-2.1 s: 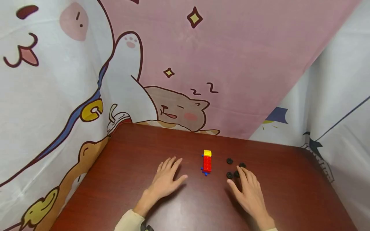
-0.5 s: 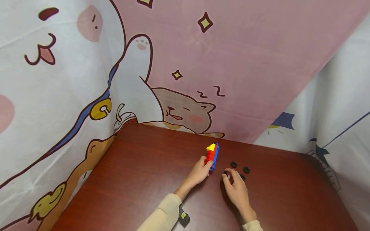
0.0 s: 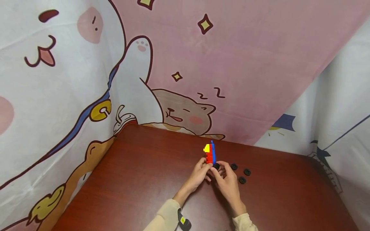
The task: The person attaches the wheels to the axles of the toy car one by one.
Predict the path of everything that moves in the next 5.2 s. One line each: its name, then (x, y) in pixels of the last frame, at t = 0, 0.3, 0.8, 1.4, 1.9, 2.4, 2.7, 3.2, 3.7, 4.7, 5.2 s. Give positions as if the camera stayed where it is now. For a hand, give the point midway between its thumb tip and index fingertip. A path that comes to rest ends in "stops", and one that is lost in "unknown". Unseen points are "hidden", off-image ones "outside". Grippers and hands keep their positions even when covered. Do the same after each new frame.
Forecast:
red, yellow and blue toy car: (210, 155) (211, 156) (211, 156) (210, 157) (207, 160) (206, 164) (206, 164) (206, 164) (205, 168) (205, 172) (204, 172)
black toy wheel: (216, 167) (215, 166) (215, 167) (213, 169) (210, 171) (208, 174) (208, 173) (209, 173) (208, 177) (205, 181) (205, 181)
black toy wheel: (242, 180) (242, 180) (242, 180) (242, 180) (242, 180) (242, 180) (242, 180) (236, 180) (214, 162) (210, 162) (210, 162)
right hand: (218, 167) (217, 166) (218, 167) (217, 168) (213, 171) (239, 173) (250, 180) (236, 179) (218, 161) stops

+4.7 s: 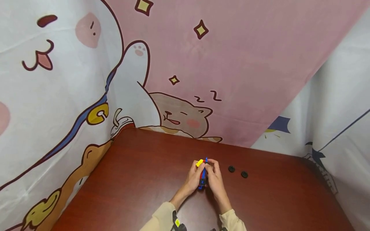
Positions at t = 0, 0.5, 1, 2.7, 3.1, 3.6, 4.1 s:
red, yellow and blue toy car: (202, 174) (202, 174) (207, 166) (210, 164) (209, 164) stops
black toy wheel: (203, 183) (202, 183) (212, 175) hidden hidden hidden hidden
black toy wheel: (207, 164) (207, 164) (215, 158) (205, 156) stops
black toy wheel: (245, 175) (245, 175) (245, 175) (244, 175) (242, 175) (211, 171) (207, 171)
right hand: (211, 162) (212, 162) (218, 161) (244, 173) (244, 173) (213, 171) (209, 171)

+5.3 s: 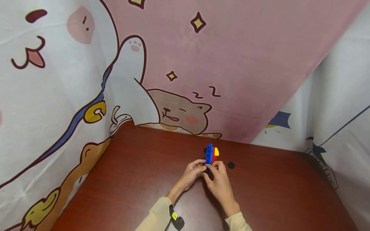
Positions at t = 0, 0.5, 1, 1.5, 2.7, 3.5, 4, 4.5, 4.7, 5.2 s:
red, yellow and blue toy car: (212, 158) (207, 158) (206, 158) (208, 158) (209, 161) (206, 163) (208, 164) (210, 166) stops
black toy wheel: (231, 166) (231, 166) (231, 166) (231, 166) (231, 166) (228, 166) (209, 157) (210, 157) (209, 157) hidden
right hand: (209, 171) (203, 175) (211, 167) (209, 169) (211, 169) (230, 165) (214, 157) stops

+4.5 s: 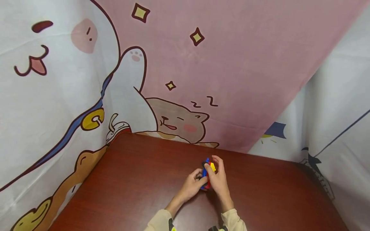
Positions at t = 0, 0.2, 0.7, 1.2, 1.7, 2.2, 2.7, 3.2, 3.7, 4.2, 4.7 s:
left hand: (213, 177) (212, 177) (210, 167) (211, 167) (209, 167) stops
right hand: (212, 161) (210, 161) (211, 162) (213, 163) (211, 163) (206, 165) stops

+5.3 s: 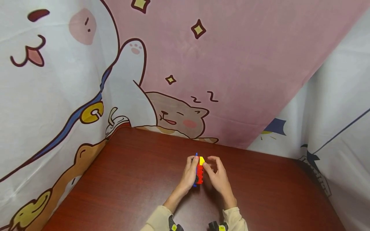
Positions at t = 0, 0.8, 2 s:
left hand: (202, 158) (203, 157) (206, 171)
right hand: (209, 162) (210, 170) (210, 170)

